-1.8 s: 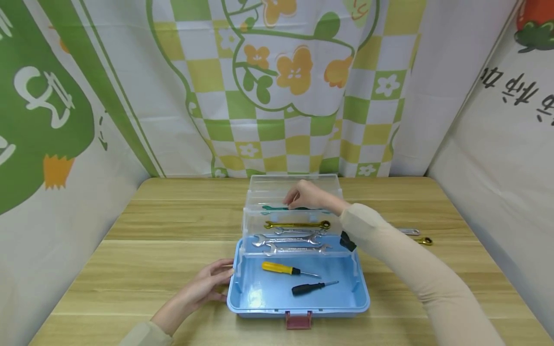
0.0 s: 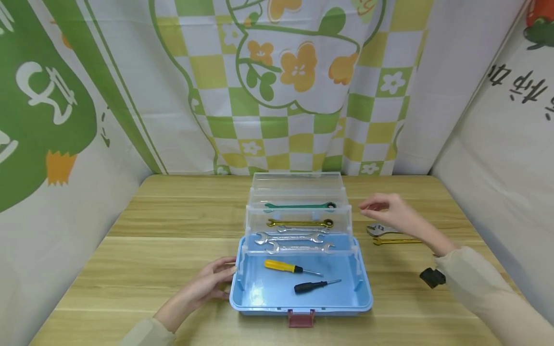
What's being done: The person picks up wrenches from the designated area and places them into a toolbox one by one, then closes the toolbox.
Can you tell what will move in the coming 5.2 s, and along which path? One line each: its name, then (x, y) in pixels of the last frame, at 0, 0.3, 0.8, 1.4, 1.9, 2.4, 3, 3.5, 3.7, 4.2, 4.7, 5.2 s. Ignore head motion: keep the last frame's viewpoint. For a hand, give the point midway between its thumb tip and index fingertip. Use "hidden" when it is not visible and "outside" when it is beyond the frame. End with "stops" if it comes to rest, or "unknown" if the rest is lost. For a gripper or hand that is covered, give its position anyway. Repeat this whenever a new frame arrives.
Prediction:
right hand: (351, 209) (367, 216) (378, 225) (380, 234) (379, 238) (377, 239) (377, 239) (377, 240) (378, 240) (380, 242) (380, 241) (381, 231)

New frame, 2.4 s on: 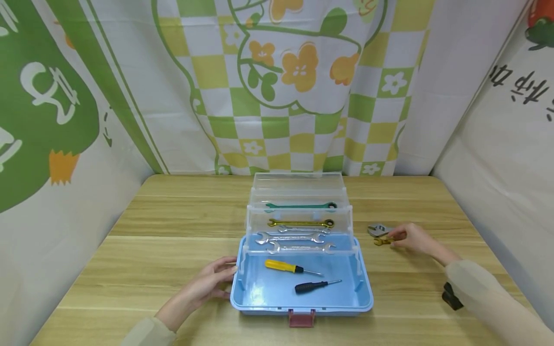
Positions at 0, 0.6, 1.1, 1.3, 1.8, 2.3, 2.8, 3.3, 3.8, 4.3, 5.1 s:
gold ratchet wrench: (403, 240) (404, 241) (405, 241) (406, 241) (408, 243) (407, 242) (406, 231) (404, 220) (401, 207) (381, 193) (347, 181)
right hand: (378, 239) (378, 239) (378, 240) (379, 240) (380, 243) (381, 241) (381, 232) (381, 222) (374, 207) (357, 194) (321, 182)

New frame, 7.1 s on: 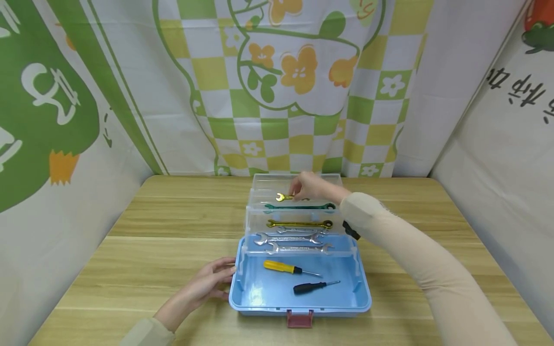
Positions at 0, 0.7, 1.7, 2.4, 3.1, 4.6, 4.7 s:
right hand: (284, 198) (284, 201) (283, 202) (287, 198) (307, 201) (366, 216) (368, 218)

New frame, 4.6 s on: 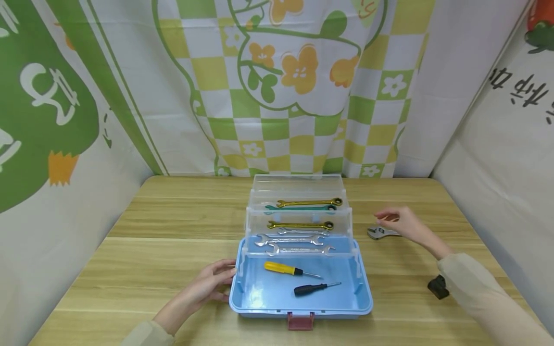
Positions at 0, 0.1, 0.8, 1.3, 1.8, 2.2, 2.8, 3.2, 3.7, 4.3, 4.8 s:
silver adjustable wrench: (393, 233) (393, 233) (394, 233) (394, 233) (395, 233) (395, 233) (394, 232) (394, 232) (393, 231) (393, 226) (392, 213)
right hand: (367, 217) (369, 219) (375, 227) (375, 228) (375, 229) (376, 231) (376, 231) (377, 231) (377, 231) (377, 225) (377, 212)

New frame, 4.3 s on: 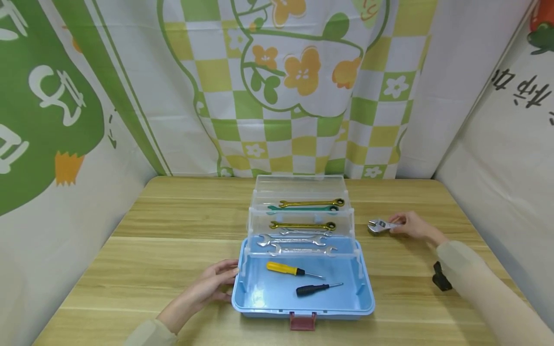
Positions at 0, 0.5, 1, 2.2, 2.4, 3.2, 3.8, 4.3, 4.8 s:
silver adjustable wrench: (395, 226) (394, 213) (389, 197) (347, 175) (338, 175) (314, 181) (308, 182) (308, 185) (308, 187)
right hand: (379, 226) (379, 213) (374, 197) (333, 177) (324, 178) (300, 184) (295, 185) stops

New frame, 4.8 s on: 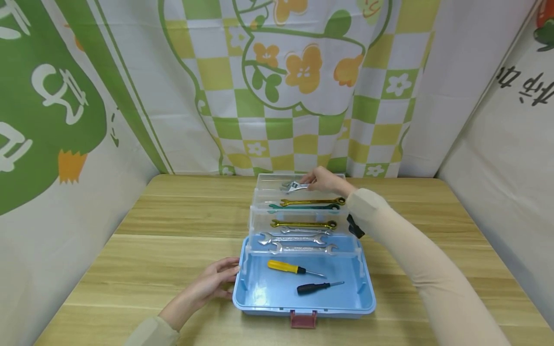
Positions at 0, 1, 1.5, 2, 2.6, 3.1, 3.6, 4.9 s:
left hand: (234, 261) (233, 260) (235, 260) (230, 245) (233, 217) (238, 210) (243, 210) (245, 212)
right hand: (294, 186) (302, 182) (314, 187) (343, 197) (358, 204) (351, 209) (343, 214) (344, 213)

